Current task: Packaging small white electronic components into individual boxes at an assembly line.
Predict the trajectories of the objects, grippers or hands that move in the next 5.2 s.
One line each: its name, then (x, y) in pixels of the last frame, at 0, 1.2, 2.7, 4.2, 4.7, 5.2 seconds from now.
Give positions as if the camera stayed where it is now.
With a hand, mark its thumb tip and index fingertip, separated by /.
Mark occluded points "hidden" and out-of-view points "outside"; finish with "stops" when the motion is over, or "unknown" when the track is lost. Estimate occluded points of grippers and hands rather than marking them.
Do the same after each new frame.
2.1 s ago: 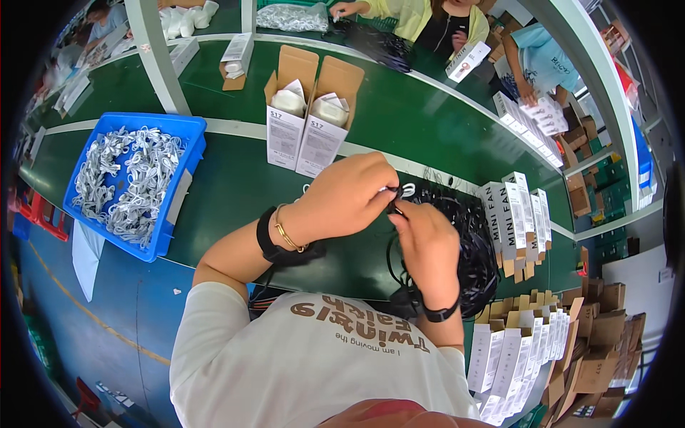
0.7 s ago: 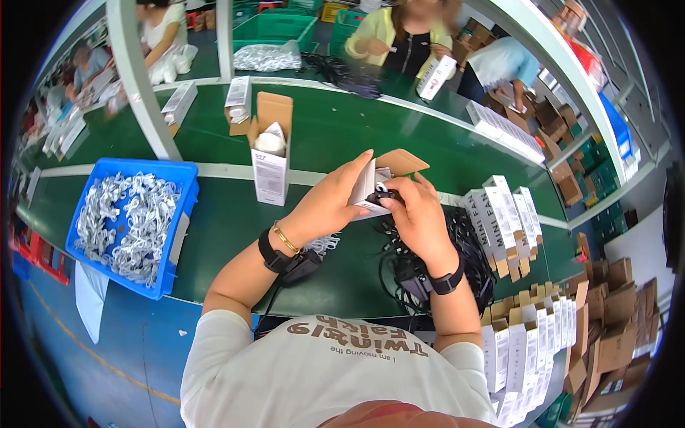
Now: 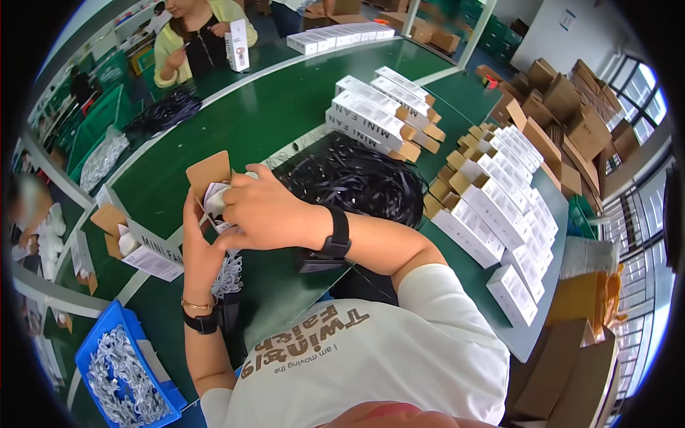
white mini fan box: (216, 198) (467, 196) hidden hidden hidden hidden
black lanyard: hidden hidden (300, 117) (262, 227) (264, 233) (227, 236)
coiled white USB cable: hidden hidden hidden (253, 222) (274, 249) (229, 232)
left hand: (231, 228)/(195, 187) (222, 278)/(216, 261) (272, 198)/(294, 190) (253, 233)/(248, 231) (265, 255)/(262, 248) (225, 255)/(218, 248)
right hand: (234, 237)/(234, 223) (442, 189)/(443, 168) (327, 24)/outside (261, 217)/(255, 216) (265, 230)/(259, 226) (225, 221)/(219, 216)

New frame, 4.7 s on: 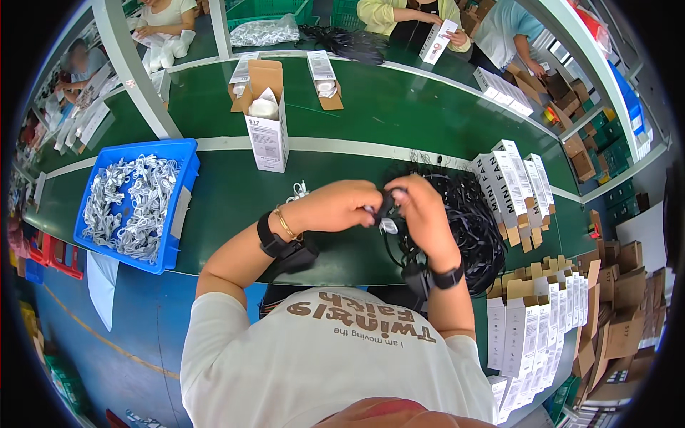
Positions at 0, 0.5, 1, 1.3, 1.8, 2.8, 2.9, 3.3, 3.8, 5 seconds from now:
white mini fan box: (265, 121) (265, 121) (265, 121) (278, 121) (298, 128) (279, 111) (272, 106) (451, 207) (584, 283) hidden
black lanyard: (386, 203) (369, 180) (306, 91) (279, 99) (307, 124) hidden hidden hidden hidden hidden
coiled white USB cable: (383, 220) (374, 178) (319, 85) (273, 95) (300, 117) hidden hidden hidden hidden hidden
coiled white USB cable: hidden hidden hidden hidden hidden hidden hidden hidden (328, 205) (343, 128)
left hand: (370, 219)/(374, 212) (358, 192)/(358, 182) (293, 137)/(294, 112) (267, 123)/(237, 72) (300, 147)/(296, 97) (275, 131)/(264, 94) (278, 118)/(260, 85) (357, 230)/(374, 190) (310, 215)/(322, 203) (336, 135)/(343, 130)
right hand: (391, 201)/(389, 195) (376, 168)/(370, 160) (313, 90)/(292, 81) (282, 105)/(282, 93) (312, 129)/(309, 115) (285, 140)/(281, 109) (298, 150)/(309, 104) (443, 254)/(499, 214) (575, 304)/(591, 290) (450, 176)/(452, 173)

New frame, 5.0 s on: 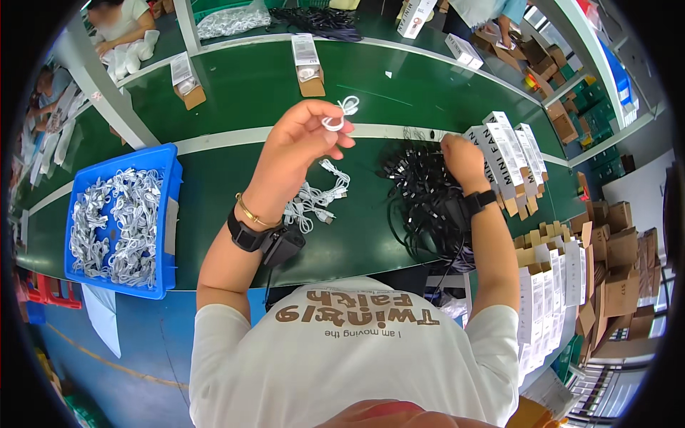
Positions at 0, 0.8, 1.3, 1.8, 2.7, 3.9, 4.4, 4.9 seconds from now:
coiled white USB cable: (340, 113) (476, 133) (460, 153) (462, 187) (413, 192) (385, 181) (375, 165) (367, 183)
black lanyard: (441, 148) (461, 99) (509, 126) (542, 147) (419, 211) (417, 181) (375, 190) (368, 185)
left hand: (333, 123)/(340, 115) (471, 143)/(469, 133) (450, 165)/(451, 163) (447, 207)/(453, 198) (402, 208)/(402, 207) (375, 184)/(377, 180) (365, 172)/(358, 170) (361, 186)/(359, 181)
right hand: (444, 149)/(445, 145) (469, 97)/(470, 89) (550, 102)/(517, 86) (550, 87)/(631, 92) (412, 209)/(411, 202) (461, 166)/(452, 161) (370, 213)/(364, 199) (378, 194)/(376, 181)

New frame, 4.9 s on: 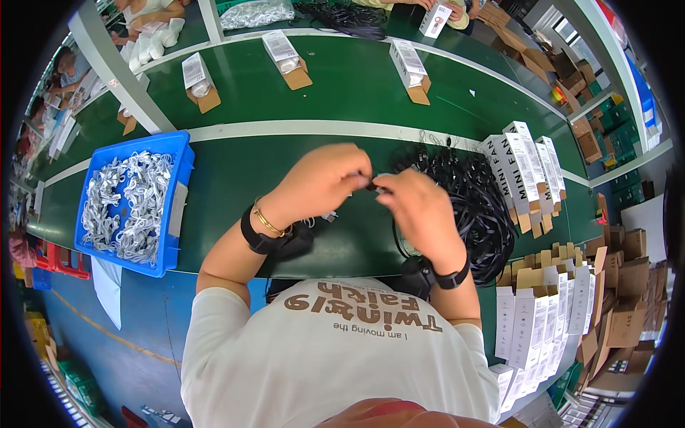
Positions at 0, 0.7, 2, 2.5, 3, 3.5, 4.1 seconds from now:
white mini fan box: (285, 57) (285, 57) (436, 169) (437, 187) (436, 191) (440, 183) (448, 196)
coiled white USB cable: (372, 184) (403, 167) (422, 161) (425, 171) (421, 182) hidden hidden
black lanyard: (372, 186) (394, 166) (419, 168) (431, 179) (425, 187) hidden hidden
left hand: (365, 186)/(364, 181) (378, 174)/(381, 168) (412, 164)/(421, 145) (417, 199)/(438, 144) (417, 199)/(438, 137) (417, 194)/(440, 134) (421, 201)/(450, 145)
right hand: (382, 197)/(382, 183) (401, 167)/(388, 149) (431, 173)/(439, 156) (437, 185)/(440, 171) (437, 188)/(430, 178) (428, 205)/(431, 193) (455, 214)/(442, 198)

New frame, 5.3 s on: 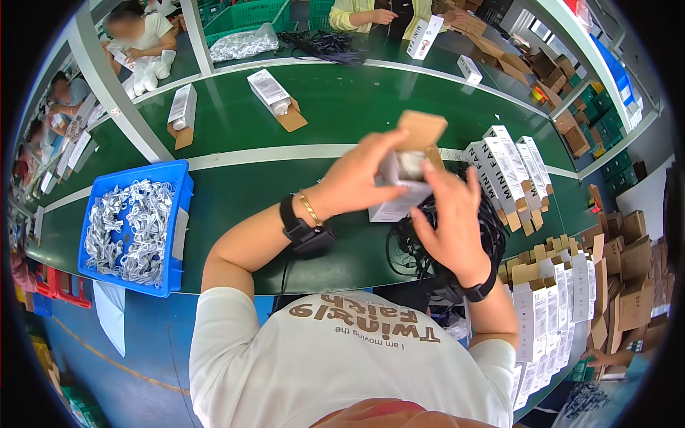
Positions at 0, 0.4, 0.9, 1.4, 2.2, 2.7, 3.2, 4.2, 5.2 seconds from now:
white mini fan box: (404, 174) (456, 195) (576, 263) (571, 288) hidden hidden hidden hidden hidden
white mini fan box: (275, 97) (275, 97) (288, 97) (319, 94) (389, 149) stops
black lanyard: hidden hidden hidden hidden (453, 209) (527, 253) (443, 204) (422, 206) (385, 223)
coiled white USB cable: hidden hidden hidden hidden hidden hidden hidden (332, 185) (383, 241)
left hand: (398, 189)/(402, 128) (438, 220)/(465, 150) (296, 104)/(305, 92) (308, 87)/(308, 85) (387, 138)/(400, 108) (449, 217)/(479, 210) (392, 210)/(408, 194) (323, 189)/(328, 184) (368, 237)/(373, 225)
right hand: (421, 206)/(436, 161) (425, 209)/(464, 178) (563, 290)/(595, 265) (573, 291)/(583, 278) (465, 213)/(466, 205) (589, 289)/(600, 264) (520, 209)/(527, 195) (429, 215)/(420, 205) (385, 210)/(388, 200)

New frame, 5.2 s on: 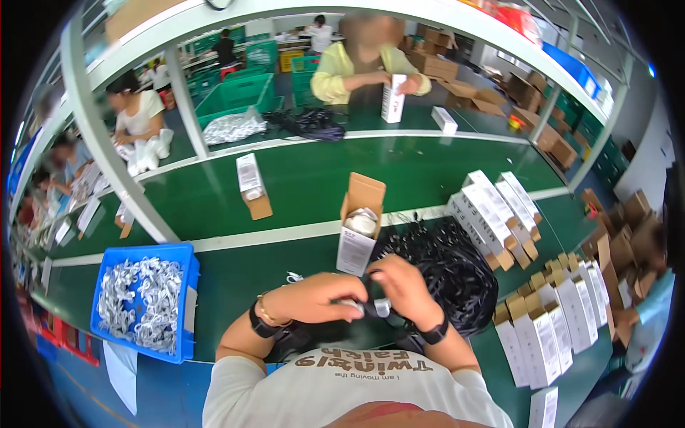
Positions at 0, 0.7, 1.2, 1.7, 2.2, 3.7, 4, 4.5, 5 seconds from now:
white mini fan box: (360, 228) (360, 228) (368, 238) (373, 239) (379, 233) (565, 317) (558, 320) stops
black lanyard: (369, 291) (361, 249) (362, 237) (381, 233) hidden hidden hidden hidden hidden
coiled white USB cable: (369, 307) (370, 247) (355, 231) (377, 225) hidden hidden hidden hidden hidden
coiled white USB cable: hidden hidden hidden hidden hidden (334, 286) (340, 278) (341, 231) (439, 280)
black lanyard: hidden hidden hidden hidden hidden hidden (483, 270) (469, 253) (477, 279)
left hand: (355, 305)/(358, 295) (349, 264)/(357, 258) (366, 253)/(360, 199) (369, 262)/(367, 219) (365, 260)/(361, 217) (328, 294)/(327, 284) (337, 278)/(337, 273) (343, 234)/(349, 228) (439, 295)/(453, 288)
right hand: (369, 280)/(370, 270) (358, 260)/(348, 229) (369, 242)/(368, 229) (381, 240)/(385, 232) (380, 234)/(378, 233) (567, 319)/(578, 304) (487, 273)/(489, 262) (485, 248)/(480, 233) (467, 269)/(468, 226)

